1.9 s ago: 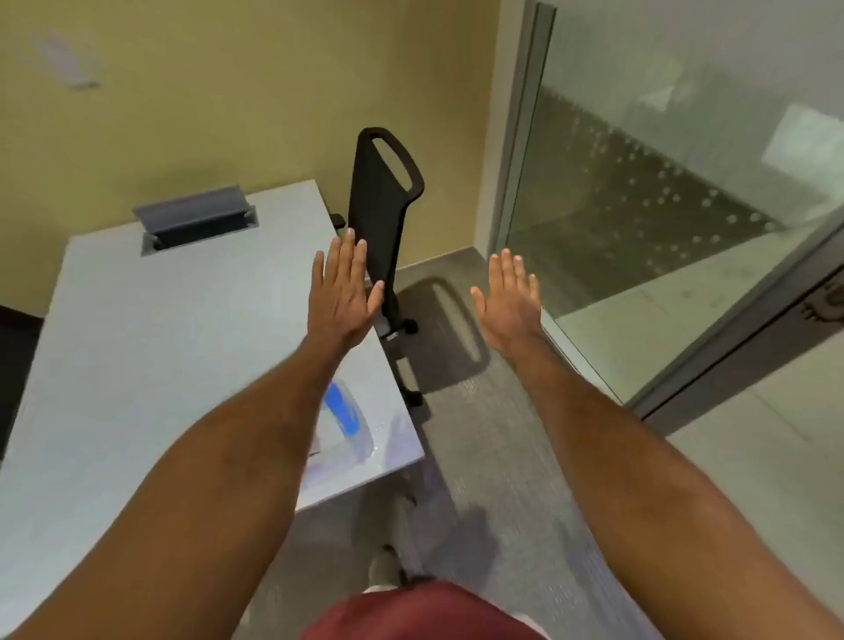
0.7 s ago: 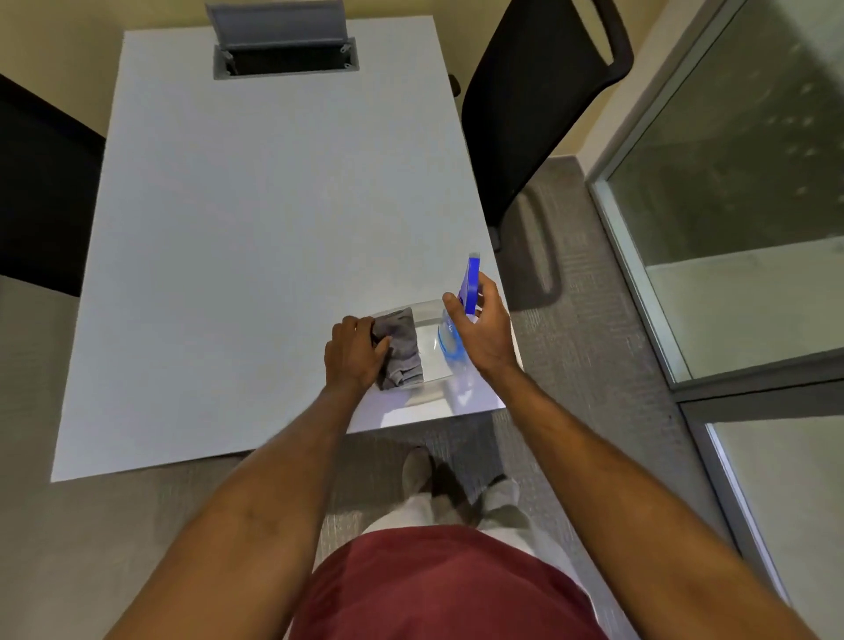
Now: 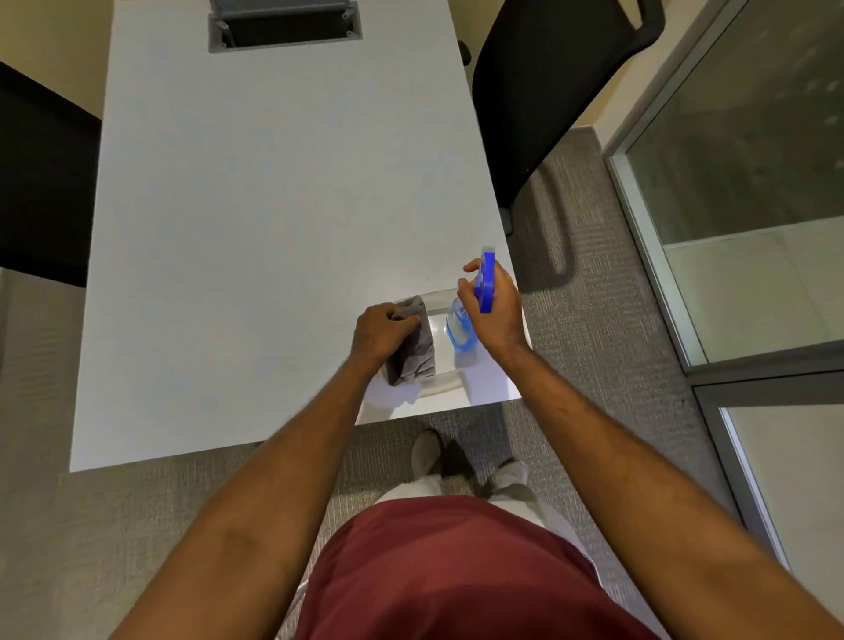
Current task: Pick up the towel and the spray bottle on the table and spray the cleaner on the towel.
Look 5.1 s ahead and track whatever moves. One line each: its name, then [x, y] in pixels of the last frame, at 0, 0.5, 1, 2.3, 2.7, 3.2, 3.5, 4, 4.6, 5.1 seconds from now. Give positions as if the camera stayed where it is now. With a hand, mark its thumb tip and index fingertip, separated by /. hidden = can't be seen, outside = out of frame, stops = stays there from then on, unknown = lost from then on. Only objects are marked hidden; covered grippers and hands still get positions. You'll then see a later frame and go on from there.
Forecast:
gray folded towel: [411, 342] [412, 313] [438, 266] [429, 255] [431, 253] [438, 263] [434, 255] [423, 240] [430, 250] [401, 242]
blue spray bottle: [471, 311] [500, 298] [531, 334] [530, 420] [520, 421] [530, 407] [524, 413] [539, 415] [531, 405] [533, 386]
left hand: [413, 319]/[408, 325] [370, 272]/[391, 278] [398, 234]/[427, 235] [398, 227]/[417, 221] [377, 215]/[415, 220] [390, 221]/[425, 228] [385, 215]/[424, 221] [373, 204]/[409, 208] [379, 206]/[419, 214] [352, 205]/[389, 209]
right hand: [464, 285]/[470, 273] [494, 259]/[490, 258] [500, 266]/[496, 275] [471, 354]/[502, 393] [467, 364]/[497, 401] [472, 332]/[499, 374] [466, 351]/[500, 390] [487, 346]/[507, 382] [472, 339]/[504, 379] [505, 315]/[513, 342]

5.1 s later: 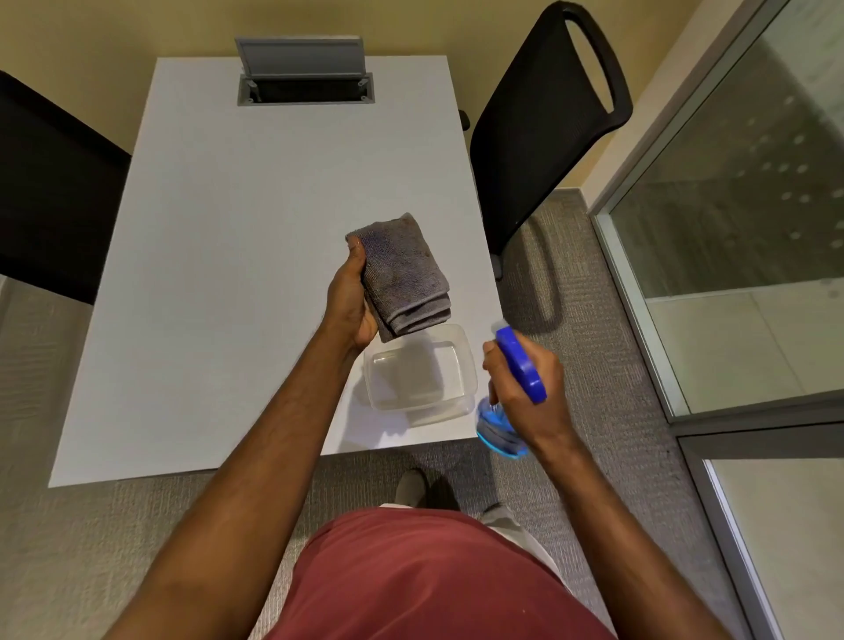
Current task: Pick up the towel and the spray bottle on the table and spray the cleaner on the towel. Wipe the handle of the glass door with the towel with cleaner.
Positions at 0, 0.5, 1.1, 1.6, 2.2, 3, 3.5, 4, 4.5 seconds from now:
gray folded towel: [400, 276] [380, 284] [384, 281] [390, 258] [685, 256] outside outside outside outside
blue spray bottle: [509, 401] [463, 338] [464, 344] [469, 344] [527, 350] hidden hidden hidden hidden
left hand: [358, 241]/[390, 247] [337, 252]/[371, 255] [342, 247]/[376, 251] [351, 223]/[384, 228] [708, 192]/[713, 226] outside outside outside outside
right hand: [489, 343]/[495, 368] [454, 308]/[469, 304] [446, 319]/[464, 308] [445, 354]/[476, 303] [771, 292]/[821, 253] outside outside outside outside

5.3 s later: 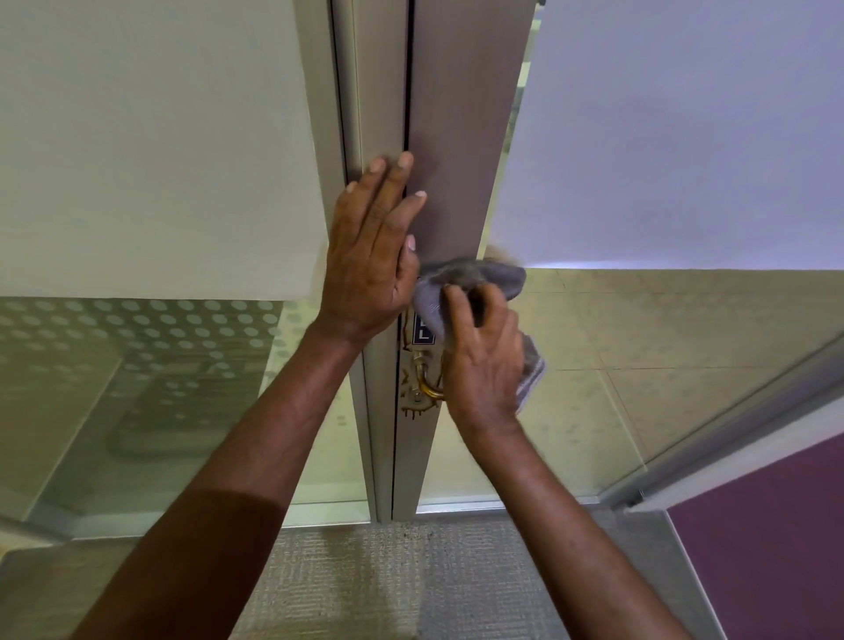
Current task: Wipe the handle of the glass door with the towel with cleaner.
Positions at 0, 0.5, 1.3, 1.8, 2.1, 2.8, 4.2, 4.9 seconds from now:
gray folded towel: [475, 314] [454, 322] [462, 317] [454, 364] [481, 309] [457, 324] [457, 360] [465, 341]
right hand: [456, 349]/[455, 292] [463, 368]/[438, 305] [461, 346]/[441, 278] [425, 377]/[407, 342] [495, 342]/[465, 283] [469, 342]/[446, 299] [417, 389]/[408, 361] [461, 362]/[453, 328]

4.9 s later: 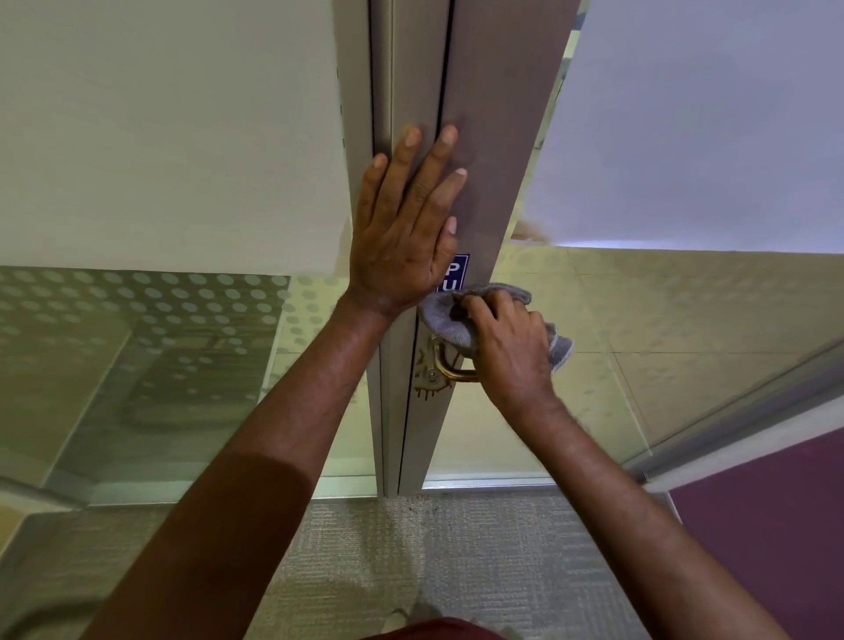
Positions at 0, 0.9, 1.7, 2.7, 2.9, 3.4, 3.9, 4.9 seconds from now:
gray folded towel: [485, 322] [466, 350] [463, 350] [503, 359] [497, 340] [471, 350] [496, 342] [507, 379]
right hand: [481, 342]/[473, 308] [438, 368]/[429, 332] [442, 351]/[451, 326] [476, 358]/[469, 332] [479, 352]/[473, 311] [427, 371]/[423, 345] [500, 359]/[488, 315] [431, 365]/[452, 357]

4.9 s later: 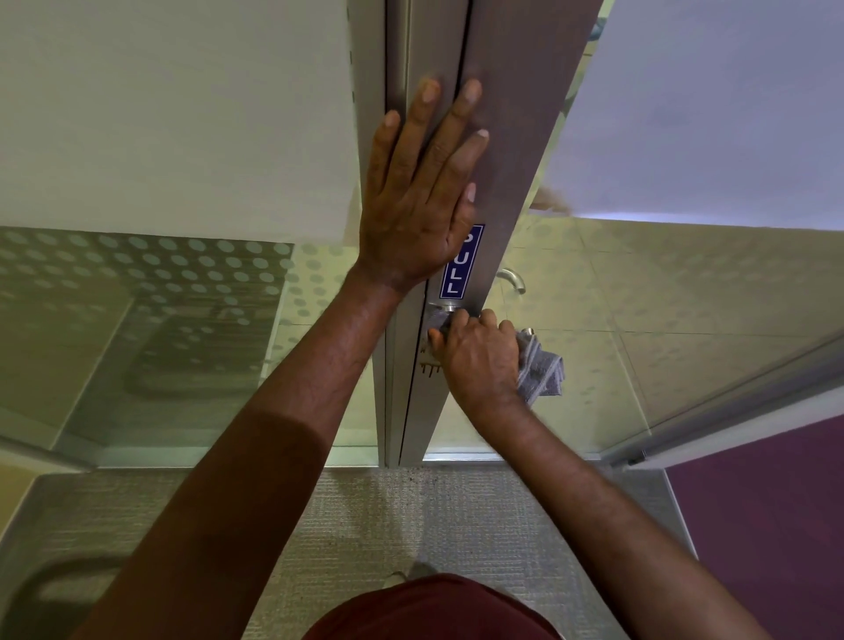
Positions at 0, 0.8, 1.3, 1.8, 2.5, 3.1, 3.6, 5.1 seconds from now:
gray folded towel: [517, 356] [507, 354] [538, 347] [499, 352] [523, 345] [487, 368] [446, 386] [503, 363]
right hand: [439, 341]/[460, 333] [460, 357]/[470, 330] [505, 371]/[503, 333] [451, 355]/[467, 330] [508, 364]/[517, 333] [550, 329]/[510, 329] [481, 360]/[456, 357] [489, 380]/[477, 335]

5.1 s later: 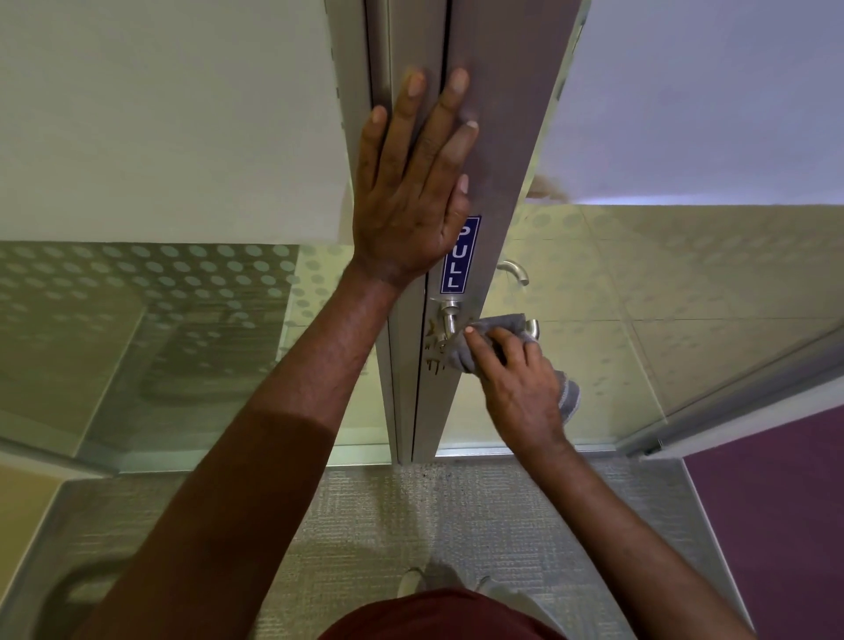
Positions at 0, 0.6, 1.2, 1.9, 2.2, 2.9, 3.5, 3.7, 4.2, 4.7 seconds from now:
gray folded towel: [508, 356] [482, 413] [486, 378] [480, 333] [475, 351] [480, 341] [471, 376] [470, 368] [471, 356] [425, 396]
left hand: [441, 165]/[449, 117] [445, 193]/[443, 135] [443, 201]/[445, 148] [443, 204]/[444, 149] [442, 204]/[443, 149] [444, 205]/[449, 153] stops
right hand: [494, 373]/[480, 328] [510, 376]/[498, 378] [501, 372]/[502, 359] [453, 371]/[462, 333] [456, 390]/[453, 360] [452, 375]/[470, 342] [453, 400]/[457, 373] [455, 390]/[466, 356] [457, 386]/[456, 353] [426, 402]/[435, 379]

